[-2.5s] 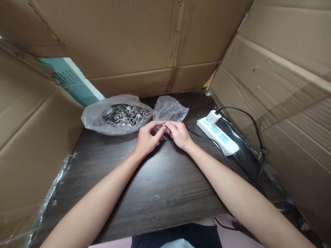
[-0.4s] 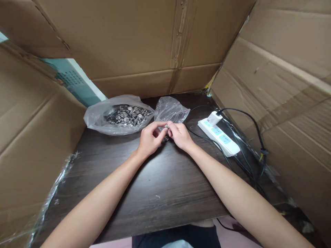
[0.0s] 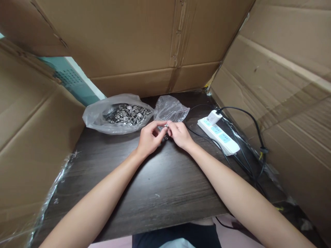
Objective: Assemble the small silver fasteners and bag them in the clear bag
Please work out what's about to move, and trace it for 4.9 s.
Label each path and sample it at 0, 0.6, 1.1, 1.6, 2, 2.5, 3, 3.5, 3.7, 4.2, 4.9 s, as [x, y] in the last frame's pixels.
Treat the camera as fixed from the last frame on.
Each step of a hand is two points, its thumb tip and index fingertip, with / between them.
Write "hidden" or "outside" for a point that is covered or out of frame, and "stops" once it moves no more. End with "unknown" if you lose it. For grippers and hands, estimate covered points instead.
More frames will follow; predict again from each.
right hand: [166, 120]/[171, 135] [167, 120]/[170, 135] [167, 121]/[169, 135] [167, 120]/[169, 134] [166, 125]/[168, 134] [167, 121]/[169, 132] [166, 121]/[169, 132] [165, 121]/[169, 132] [165, 119]/[169, 133] [166, 120]/[168, 128] [168, 122]/[170, 129]

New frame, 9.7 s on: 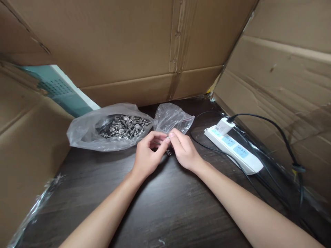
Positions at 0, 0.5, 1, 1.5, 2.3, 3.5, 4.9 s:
small silver fastener: [169, 137] [168, 138] [166, 139] [165, 137] [162, 139] [163, 138] [168, 139]
left hand: [169, 140]/[167, 139] [170, 140]/[167, 148] [166, 140]/[162, 151] [165, 139]/[161, 150] [161, 137]/[158, 150] [164, 139]/[161, 152] [168, 142]/[163, 153]
right hand: [169, 133]/[172, 144] [171, 133]/[172, 143] [167, 136]/[172, 148] [167, 137]/[171, 147] [164, 140]/[166, 143] [165, 140]/[170, 150] [168, 135]/[175, 150]

